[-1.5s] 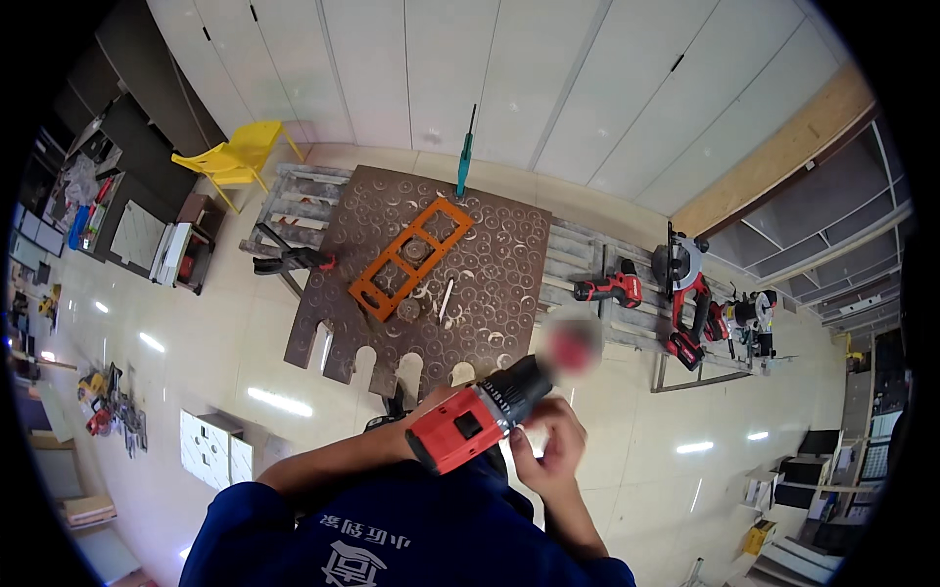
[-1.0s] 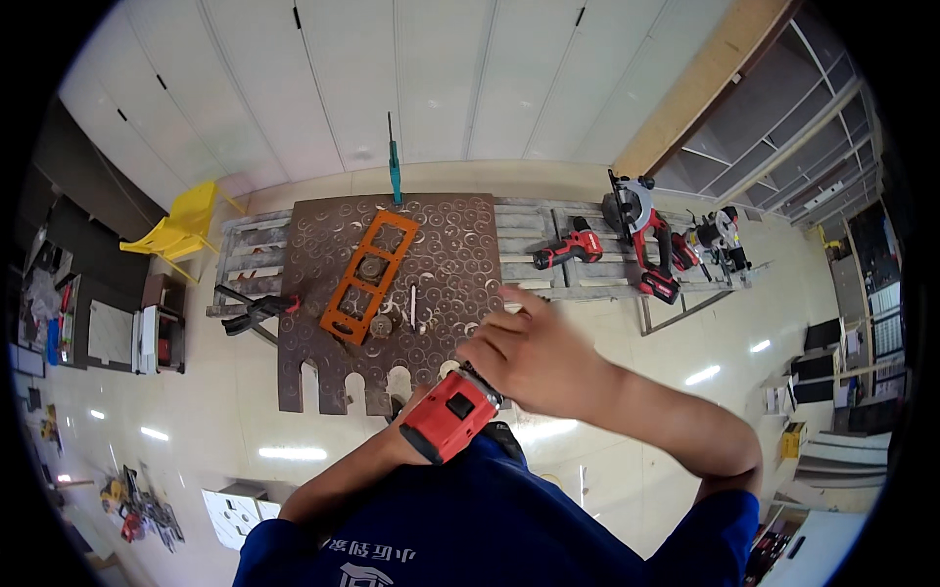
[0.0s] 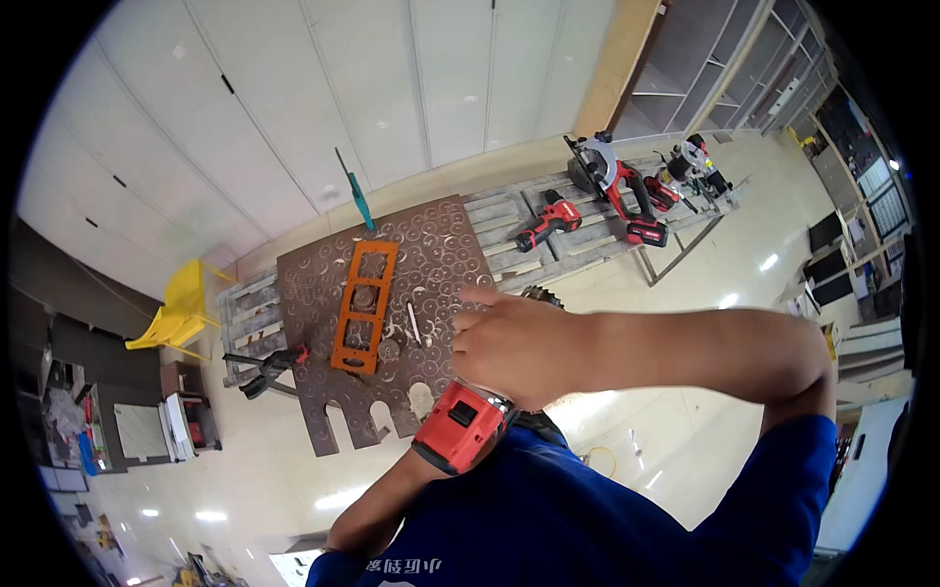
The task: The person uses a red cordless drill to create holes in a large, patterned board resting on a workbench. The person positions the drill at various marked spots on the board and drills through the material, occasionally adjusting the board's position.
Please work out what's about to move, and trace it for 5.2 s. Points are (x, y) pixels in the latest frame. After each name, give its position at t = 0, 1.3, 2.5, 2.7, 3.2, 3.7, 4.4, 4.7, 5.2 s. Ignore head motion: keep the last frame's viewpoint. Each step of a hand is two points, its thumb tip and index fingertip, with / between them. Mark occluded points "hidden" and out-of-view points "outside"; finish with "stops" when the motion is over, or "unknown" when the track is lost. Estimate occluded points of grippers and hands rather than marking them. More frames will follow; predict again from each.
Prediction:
red cordless drill with hole saw: (470, 420) (597, 367) (545, 384) (547, 378) (561, 391) (564, 390) (560, 386) (566, 387) (557, 392)
left hand: (491, 437)/(496, 420) (529, 475)/(548, 423) (455, 423)/(459, 418) (463, 419)/(462, 416) stops
right hand: (513, 382)/(496, 374) (575, 400)/(573, 362) (546, 408)/(537, 389) (546, 404)/(536, 389) (555, 422)/(551, 411) (557, 418)/(552, 417) (555, 411)/(550, 410) (560, 412)/(557, 410) (552, 417)/(549, 404)

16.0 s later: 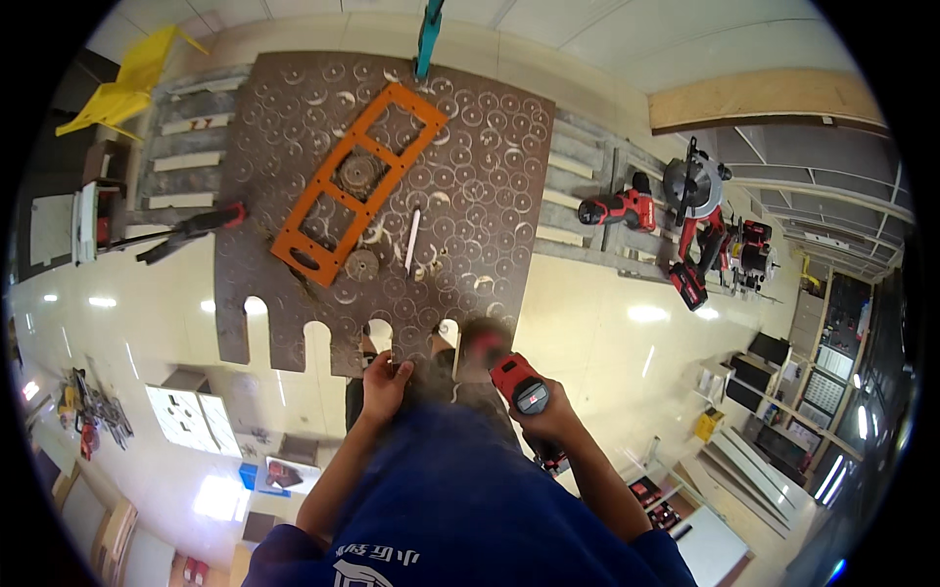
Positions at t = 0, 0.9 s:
left hand: (408, 364)/(405, 355) (396, 345)/(394, 341)

